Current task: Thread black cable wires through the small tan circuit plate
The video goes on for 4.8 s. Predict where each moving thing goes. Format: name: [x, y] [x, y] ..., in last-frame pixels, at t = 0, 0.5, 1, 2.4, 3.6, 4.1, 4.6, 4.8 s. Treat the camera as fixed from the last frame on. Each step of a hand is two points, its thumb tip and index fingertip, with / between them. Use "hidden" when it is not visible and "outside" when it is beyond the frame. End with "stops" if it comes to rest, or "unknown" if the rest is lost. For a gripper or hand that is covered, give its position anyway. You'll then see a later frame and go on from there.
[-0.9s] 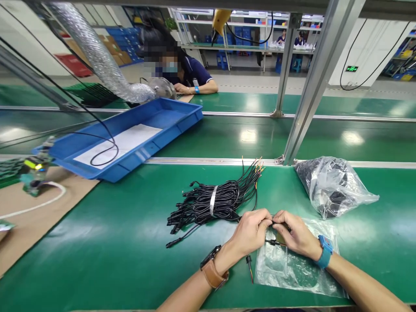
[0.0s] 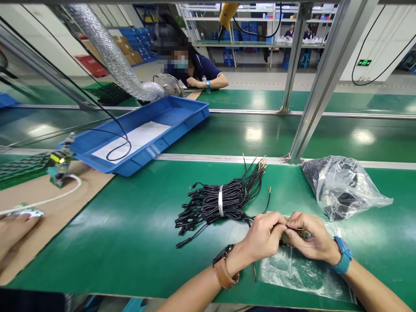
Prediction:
black cable with stripped wire ends: [285, 226] [280, 222] [278, 222] [278, 222] [269, 251] stops
black cable with stripped wire ends: [268, 202] [268, 202] [268, 202] [268, 202] [271, 196] [273, 204] [284, 221] [287, 222]
small black strain relief grommet: [289, 227] [284, 223] [283, 224] [284, 224] [271, 256] stops
small black strain relief grommet: hidden hidden hidden hidden hidden hidden [308, 212] [294, 220]
left hand: [283, 225]/[282, 234] [276, 222]/[278, 227] [275, 223]/[276, 229] [276, 223]/[277, 229] [264, 207]/[270, 197] [266, 207]/[270, 208] [278, 222]/[277, 226] [276, 223]/[276, 228]
right hand: [288, 231]/[292, 236] [286, 227]/[288, 229] [283, 229]/[285, 232] [284, 228]/[284, 228] [327, 208]/[327, 209] [336, 195]/[334, 193] [310, 215]/[306, 214] [296, 225]/[295, 229]

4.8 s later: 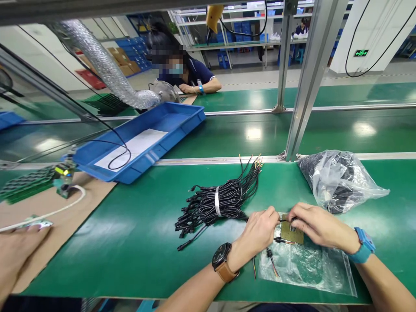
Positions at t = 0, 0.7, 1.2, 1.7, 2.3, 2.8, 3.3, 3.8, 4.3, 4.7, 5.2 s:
small black strain relief grommet: [291, 217] hidden hidden hidden [301, 200] [297, 198] [293, 201] [291, 206] [292, 209] stops
left hand: [274, 220]/[275, 225] [279, 224]/[276, 228] [279, 228]/[275, 232] [278, 224]/[274, 228] [279, 221]/[276, 225] [278, 215]/[281, 213] [277, 215]/[281, 214] [281, 218]/[284, 214] [284, 219]/[289, 218] [280, 218]/[286, 222] [279, 216]/[285, 219]
right hand: [292, 222]/[292, 225] [295, 210]/[299, 217] [294, 214]/[295, 221] [293, 214]/[294, 220] [297, 203]/[296, 204] [298, 199]/[293, 194] [296, 201]/[292, 200] [293, 205]/[290, 205] [292, 209]/[289, 208] [292, 211]/[287, 211] [290, 213]/[288, 210]

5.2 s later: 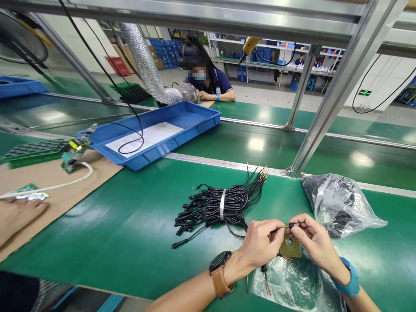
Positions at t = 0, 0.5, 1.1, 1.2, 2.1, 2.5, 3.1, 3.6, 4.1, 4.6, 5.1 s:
small black strain relief grommet: [292, 225] [293, 225] [292, 226] [293, 226] [283, 227] [282, 230] [283, 232] [282, 236] stops
left hand: [281, 230]/[286, 233] [282, 230]/[288, 231] [282, 234]/[286, 231] [278, 235]/[281, 226] [275, 226]/[278, 230] [276, 228]/[275, 235] [276, 232]/[274, 241] stops
right hand: [292, 228]/[289, 225] [293, 229]/[289, 225] [291, 230]/[287, 227] [292, 229]/[288, 227] [283, 232]/[280, 231] [284, 234]/[282, 235] [283, 234]/[284, 236] [282, 238]/[282, 241] [282, 237]/[280, 237] stops

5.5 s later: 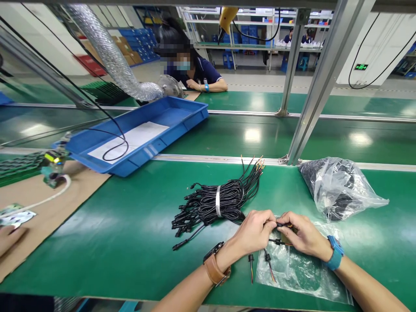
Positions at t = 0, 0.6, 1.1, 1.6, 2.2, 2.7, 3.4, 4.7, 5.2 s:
black cable with stripped wire ends: [274, 224] [271, 222] [271, 240] stops
black cable with stripped wire ends: hidden hidden hidden hidden [273, 202] [276, 221] [277, 219] stops
small black strain relief grommet: [280, 224] [281, 221] [278, 239] stops
left hand: [272, 223]/[271, 231] [273, 222]/[273, 230] [271, 217]/[274, 218] [260, 204]/[261, 198] [263, 207]/[266, 209] [272, 222]/[271, 227] [270, 220]/[269, 225] [277, 222]/[278, 221] [278, 219]/[283, 218]

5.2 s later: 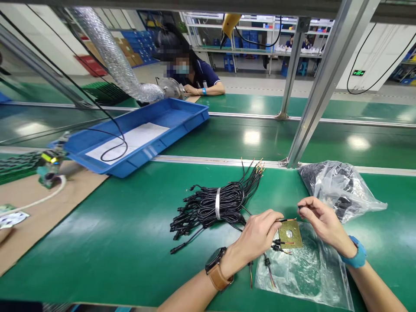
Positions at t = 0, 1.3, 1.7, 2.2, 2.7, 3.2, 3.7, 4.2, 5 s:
small black strain relief grommet: [302, 207] [292, 217] [292, 220] [291, 222] [292, 222] [284, 223] [283, 221] [280, 223] [279, 223]
left hand: [278, 222]/[283, 221] [283, 225]/[286, 226] [283, 224]/[286, 230] [282, 225]/[285, 231] [280, 232]/[283, 224] [276, 224]/[277, 230] [276, 221]/[276, 228] [272, 223]/[272, 230] [272, 221]/[269, 230]
right hand: [301, 210]/[298, 209] [293, 220]/[286, 215] [291, 225]/[289, 223] [292, 227]/[287, 224] [289, 227]/[288, 226] [286, 227]/[284, 229] [282, 228]/[281, 227] [282, 227]/[281, 230] [279, 226]/[277, 228]

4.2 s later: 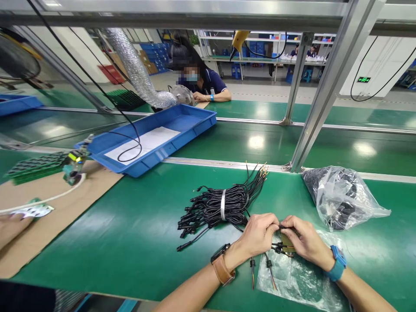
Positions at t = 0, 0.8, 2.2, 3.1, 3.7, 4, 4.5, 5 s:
black cable with stripped wire ends: [278, 226] [277, 226] [273, 246] [273, 246] [273, 246] [273, 246] [273, 246] hidden
small black strain relief grommet: [283, 226] [282, 226] [278, 249] stops
small black strain relief grommet: hidden hidden hidden hidden [309, 217] [301, 218] [294, 217] [300, 211]
left hand: [275, 226]/[275, 233] [274, 224]/[272, 233] [268, 214]/[267, 207] [277, 227]/[278, 230] [273, 229]/[274, 234] [273, 229]/[275, 232] [276, 228]/[276, 230] [288, 232]/[290, 227]
right hand: [285, 230]/[283, 233] [281, 229]/[280, 231] [323, 209]/[322, 206] [328, 205]/[325, 203] [307, 220]/[305, 217] [299, 223]/[297, 222] [292, 221]/[291, 221] [299, 214]/[296, 209]

